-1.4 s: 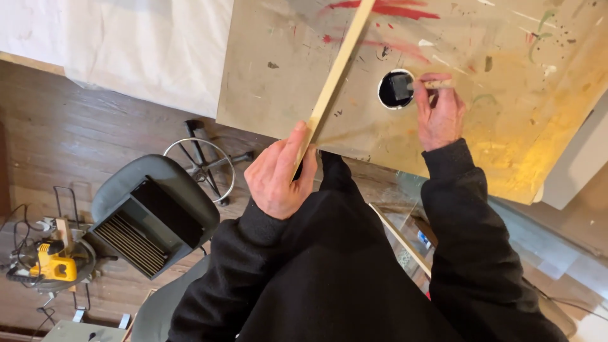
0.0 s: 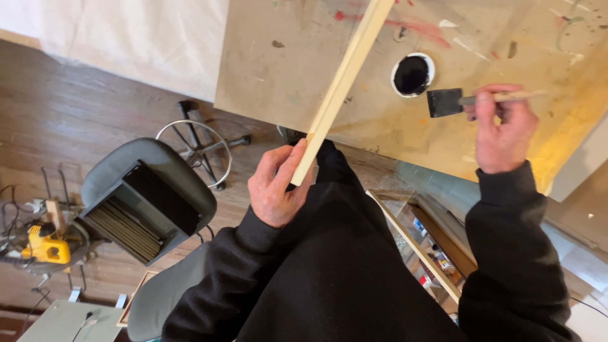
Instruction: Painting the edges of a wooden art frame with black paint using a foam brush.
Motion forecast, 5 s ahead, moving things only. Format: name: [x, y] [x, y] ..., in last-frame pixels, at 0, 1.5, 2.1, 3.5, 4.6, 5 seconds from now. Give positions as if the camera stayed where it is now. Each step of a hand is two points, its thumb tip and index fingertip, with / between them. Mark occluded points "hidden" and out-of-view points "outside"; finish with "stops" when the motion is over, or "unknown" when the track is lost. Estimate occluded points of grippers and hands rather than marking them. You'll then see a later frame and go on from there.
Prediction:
light wooden art frame: [342, 84] [352, 108] [356, 98] [361, 87] [355, 89] [355, 90]
foam brush with wooden handle: [472, 100] [331, 124] [364, 66] [383, 24] [362, 61] [362, 60]
left hand: [306, 163]/[303, 142] [310, 176]/[303, 163] [312, 176]/[302, 161] [310, 175]/[303, 158] [308, 173]/[301, 155] [306, 171]/[301, 154]
right hand: [478, 94]/[479, 98] [335, 121]/[337, 117] [371, 64]/[372, 61] [385, 44]/[383, 33] [368, 80]/[364, 70] [367, 84]/[364, 77]

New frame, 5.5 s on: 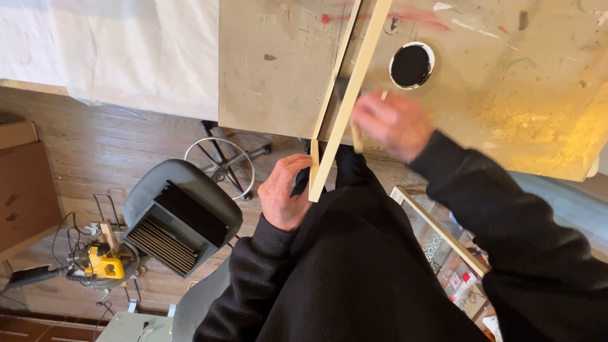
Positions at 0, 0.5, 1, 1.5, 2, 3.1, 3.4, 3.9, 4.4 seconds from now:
light wooden art frame: [350, 95] [346, 95] [350, 98] [352, 98] [348, 74] [359, 93] [355, 90] [359, 80] [355, 68]
foam brush with wooden handle: [349, 106] [342, 150] [352, 120] [342, 127] [429, 49] [359, 99] [339, 110] [378, 59] [394, 25]
left hand: [315, 176]/[307, 160] [314, 173]/[307, 156] [315, 173]/[308, 157] [316, 174]/[310, 158] [317, 178]/[313, 161] [353, 130]/[349, 84] [353, 126]/[345, 75] [352, 125]/[354, 91] [343, 121]/[351, 80]
right hand: [364, 119]/[356, 113] [352, 154]/[339, 141] [347, 130]/[348, 120] [345, 128]/[343, 119] [439, 42]/[442, 50] [348, 110]/[350, 99] [342, 106]/[345, 99] [361, 74]/[360, 67] [378, 38]/[378, 32]

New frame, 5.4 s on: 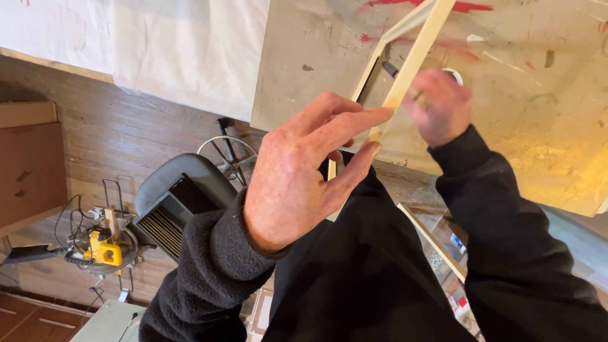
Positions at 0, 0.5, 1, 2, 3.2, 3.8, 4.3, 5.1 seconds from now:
light wooden art frame: [393, 97] [398, 96] [403, 94] [401, 100] [403, 105] [402, 117] [391, 115] [380, 118]
foam brush with wooden handle: [407, 84] [388, 69] [385, 77] [381, 88] [495, 70] [545, 45] [537, 55] [501, 110]
left hand: [373, 145]/[387, 112] [377, 148]/[392, 112] [380, 149]/[397, 111] [378, 150]/[397, 112] [380, 155]/[397, 116] [319, 169]/[327, 154] [325, 173]/[328, 164] [339, 182]/[343, 167]
right hand: [407, 80]/[406, 74] [389, 88]/[381, 75] [389, 94]/[377, 79] [384, 119]/[372, 104] [494, 70]/[494, 64] [473, 30]/outside [457, 26]/[496, 7] [499, 109]/[494, 102]

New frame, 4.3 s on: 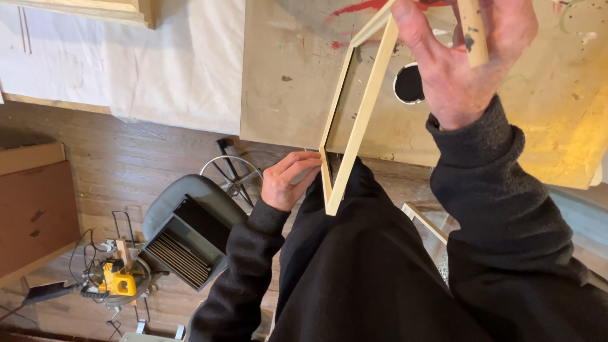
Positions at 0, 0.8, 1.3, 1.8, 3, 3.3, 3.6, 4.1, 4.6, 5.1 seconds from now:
light wooden art frame: [367, 103] [354, 104] [347, 120] [349, 118] [350, 110] [354, 98] [357, 93] [358, 88] [359, 86] [358, 81]
foam brush with wooden handle: [472, 27] [467, 87] [359, 136] [358, 129] [373, 96] [367, 110] [377, 90] [373, 85] [391, 47] [405, 23]
left hand: [318, 169]/[319, 159] [325, 167]/[328, 153] [333, 147]/[335, 131] [334, 148]/[335, 134] [335, 146]/[336, 127] [334, 145]/[337, 127] [334, 142]/[338, 123] stops
right hand: [403, 13]/outside [465, 86]/[460, 80] [351, 142]/[351, 133] [348, 142]/[351, 133] [368, 103]/[370, 94] [362, 119]/[365, 109] [372, 97]/[372, 86] [371, 92]/[373, 82] [386, 51]/[387, 44] [401, 27]/[403, 20]

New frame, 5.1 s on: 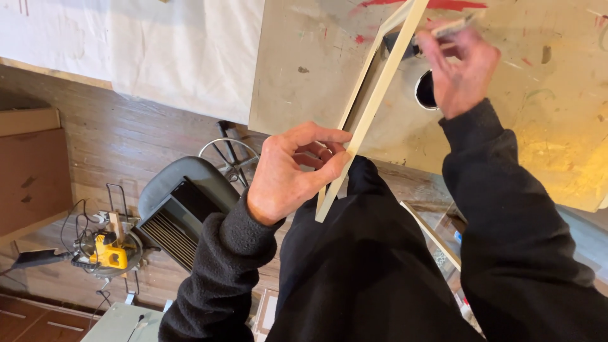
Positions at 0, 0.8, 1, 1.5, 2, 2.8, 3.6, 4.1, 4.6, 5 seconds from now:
light wooden art frame: [376, 99] [374, 101] [373, 100] [372, 105] [370, 107] [369, 118] stops
foam brush with wooden handle: [429, 35] [383, 63] [378, 74] [384, 70] [381, 80] [349, 189] [380, 126] [464, 80] [458, 50] [462, 49]
left hand: [344, 157]/[348, 138] [342, 157]/[347, 138] [343, 156]/[347, 137] [342, 159]/[346, 140] [341, 159]/[346, 140] [342, 162]/[346, 142] [345, 163]/[346, 144] [341, 164]/[343, 145] [344, 166]/[346, 147] [313, 189]/[315, 176]
right hand: [425, 39]/[427, 31] [386, 79]/[381, 67] [385, 92]/[374, 76] [395, 88]/[385, 73] [389, 98]/[382, 84] [363, 190]/[346, 178] [365, 138]/[368, 126] [464, 84]/[474, 77] [418, 33]/[440, 27] [416, 34]/[437, 24]

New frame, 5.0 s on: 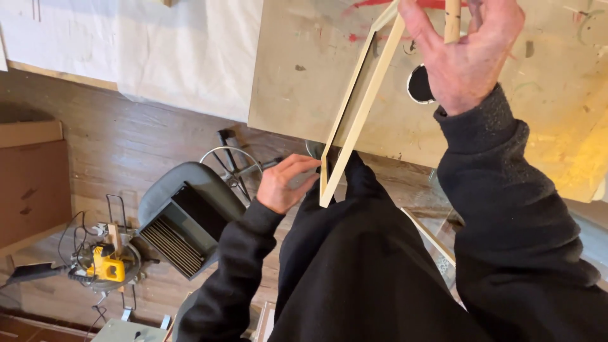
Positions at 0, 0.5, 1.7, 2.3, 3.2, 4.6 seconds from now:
light wooden art frame: [366, 99] [357, 74] [372, 123] [370, 119] [371, 111] [373, 106]
foam brush with wooden handle: [453, 17] hidden [358, 134] [358, 128] [358, 118] [355, 121]
left hand: [315, 174]/[317, 160] [317, 178]/[321, 164] [349, 162]/[355, 137] [345, 161]/[349, 138] [344, 158]/[348, 137] [346, 154]/[351, 135]

